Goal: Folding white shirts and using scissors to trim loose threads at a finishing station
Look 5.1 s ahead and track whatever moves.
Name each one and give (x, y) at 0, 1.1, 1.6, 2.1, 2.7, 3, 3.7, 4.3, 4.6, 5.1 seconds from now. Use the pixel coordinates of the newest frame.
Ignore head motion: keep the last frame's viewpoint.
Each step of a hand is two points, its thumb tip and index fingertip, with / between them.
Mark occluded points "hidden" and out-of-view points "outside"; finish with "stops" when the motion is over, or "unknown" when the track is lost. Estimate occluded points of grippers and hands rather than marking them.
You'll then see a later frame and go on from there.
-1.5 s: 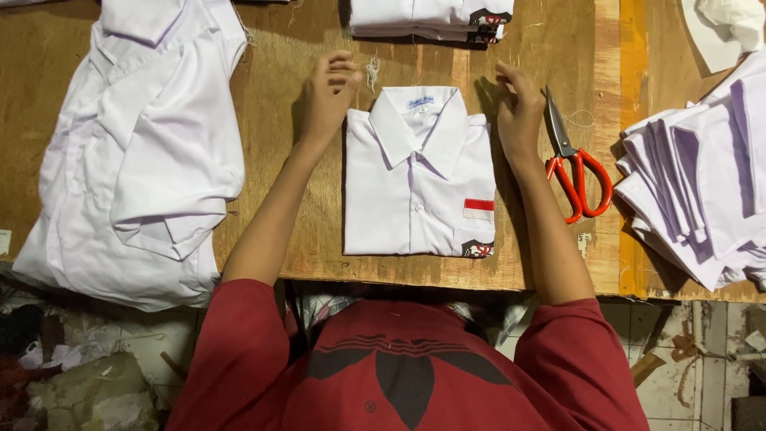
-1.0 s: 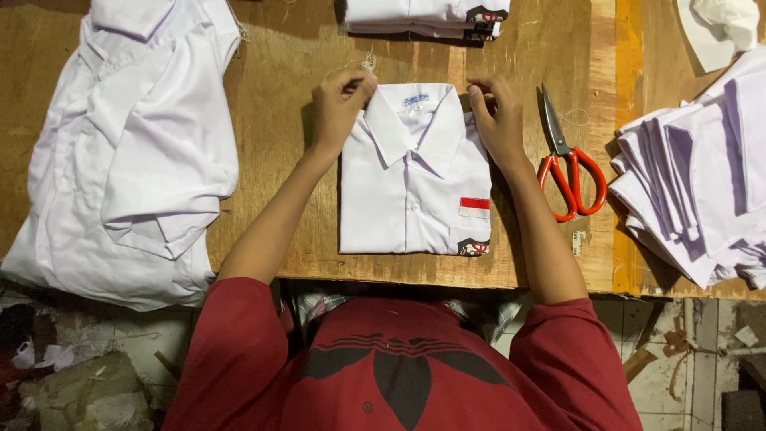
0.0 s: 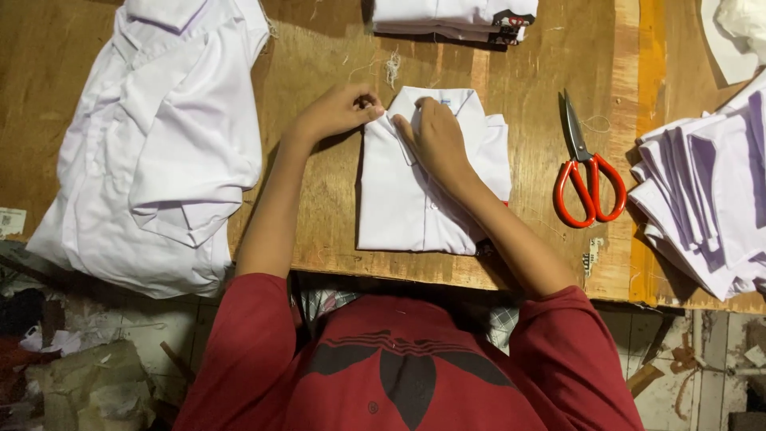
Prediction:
left hand: (381, 118)/(379, 110) (376, 101)/(373, 107) (385, 110)/(382, 106) (486, 127)/(490, 109) (502, 103)/(490, 100) (526, 127)/(501, 113) (520, 120)/(504, 122) (508, 116)/(499, 117) (522, 123)/(531, 124) (503, 146)/(521, 131)
right hand: (392, 118)/(417, 107) (404, 114)/(421, 92) (352, 239)/(347, 189) (499, 124)/(504, 119) (508, 111)/(503, 116) (500, 146)/(497, 146) (487, 175)/(513, 179) (523, 178)/(522, 165) (494, 180)/(491, 156) (465, 220)/(463, 206)

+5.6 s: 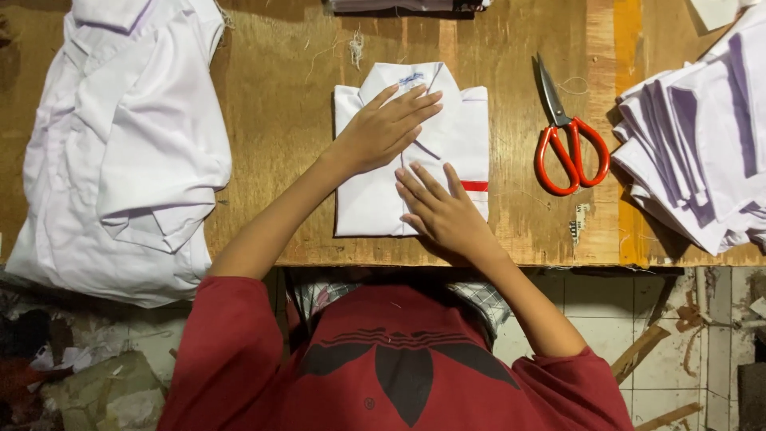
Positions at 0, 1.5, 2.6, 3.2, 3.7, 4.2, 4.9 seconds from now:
folded white shirt with red flag patch: (410, 157) (410, 157) (416, 133) stops
left hand: (418, 127)/(442, 107) (420, 130)/(440, 103) (352, 103)/(339, 98) (373, 127)/(367, 86) (368, 112)/(366, 77) (395, 159)/(419, 121) (398, 145)/(405, 106)
right hand: (400, 215)/(393, 185) (443, 156)/(457, 149) (489, 102)/(489, 109) (456, 156)/(462, 120) (430, 152)/(423, 127) (398, 197)/(393, 161) (392, 244)/(376, 210)

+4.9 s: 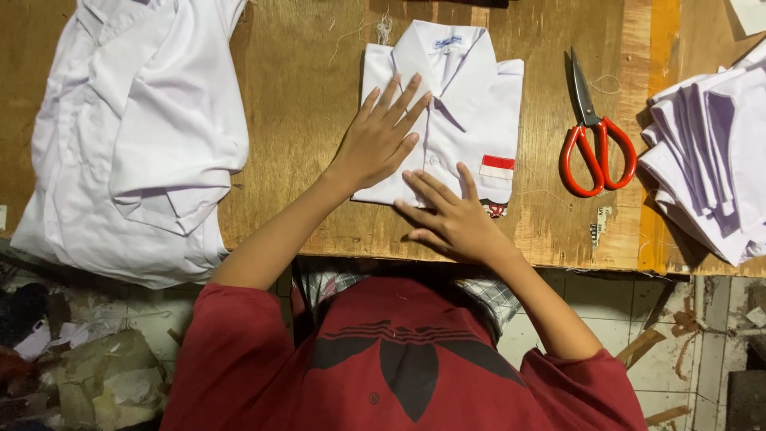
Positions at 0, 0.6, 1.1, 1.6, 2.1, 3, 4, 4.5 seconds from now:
left hand: (418, 134)/(429, 93) (442, 167)/(462, 129) (468, 175)/(500, 151) (483, 176)/(511, 152) (480, 175)/(509, 153) (478, 173)/(508, 153) (433, 150)/(440, 102) (424, 139)/(424, 88)
right hand: (407, 235)/(393, 200) (499, 209)/(495, 204) (524, 184)/(524, 169) (510, 216)/(514, 214) (508, 216)/(509, 213) (495, 208)/(509, 192) (466, 157)/(475, 116) (463, 132)/(458, 116)

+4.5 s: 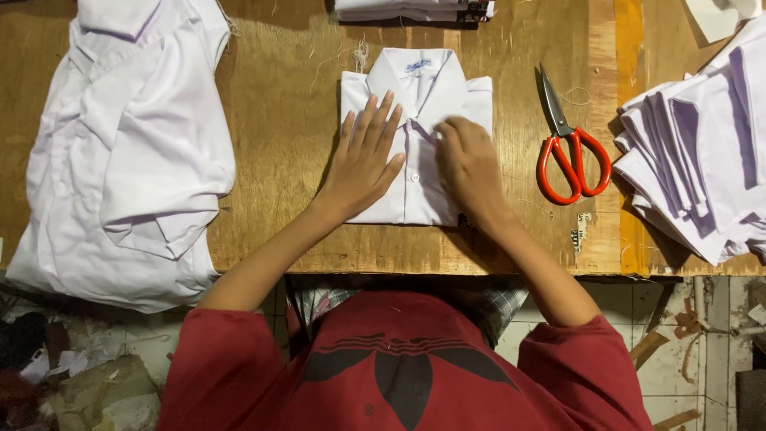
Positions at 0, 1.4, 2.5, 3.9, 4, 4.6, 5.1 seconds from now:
left hand: (404, 154)/(401, 107) (434, 96)/(422, 101) (409, 48)/(396, 54) (380, 55)/(378, 69) (376, 58)/(373, 70) (358, 94)/(336, 80) (361, 113)/(348, 137)
right hand: (443, 146)/(437, 131) (390, 201)/(393, 157) (415, 54)/(442, 65) (451, 55)/(462, 79) (446, 55)/(459, 73) (478, 84)/(494, 88) (468, 116)/(495, 134)

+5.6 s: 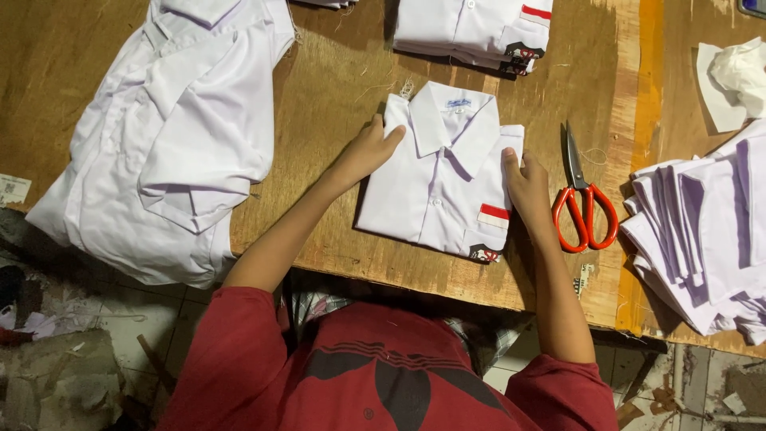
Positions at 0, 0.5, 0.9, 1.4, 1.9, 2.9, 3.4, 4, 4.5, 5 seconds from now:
folded white shirt with red flag patch: (440, 175) (443, 171) (444, 169) (448, 153) (453, 138) outside outside outside stops
left hand: (406, 125)/(377, 120) (402, 120)/(397, 108) (401, 117)/(396, 101) (397, 101)/(386, 81) (396, 93)/(383, 70) outside outside outside outside outside
right hand: (514, 152)/(514, 161) (515, 149)/(515, 146) (518, 150)/(514, 146) (526, 134)/(522, 127) (538, 117)/(537, 107) outside outside outside outside outside

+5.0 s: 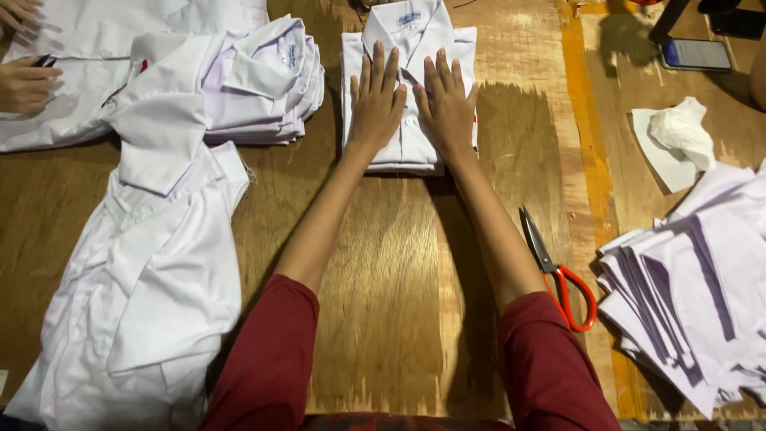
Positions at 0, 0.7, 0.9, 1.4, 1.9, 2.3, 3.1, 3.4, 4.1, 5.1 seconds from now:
unfolded white shirt: (144, 293) (144, 293) (144, 293) (144, 293) (144, 293) (144, 293) (144, 293) (144, 293) (175, 291) (339, 294)
left hand: (403, 84)/(394, 48) (406, 284)/(411, 249) (406, 311)/(409, 276) (406, 319)/(407, 284) (383, 317)/(386, 291) (398, 319)/(407, 288) (135, 329)/(133, 316) (106, 291)/(84, 272) (148, 229)/(128, 235) (297, 238)/(273, 204)
right hand: (417, 86)/(426, 56) (417, 286)/(411, 257) (417, 307)/(421, 276) (415, 317)/(417, 285) (405, 309)/(409, 278) (409, 313)/(418, 283) (235, 267)/(229, 251) (210, 222)/(233, 185) (190, 214)/(215, 192) (381, 224)/(393, 204)

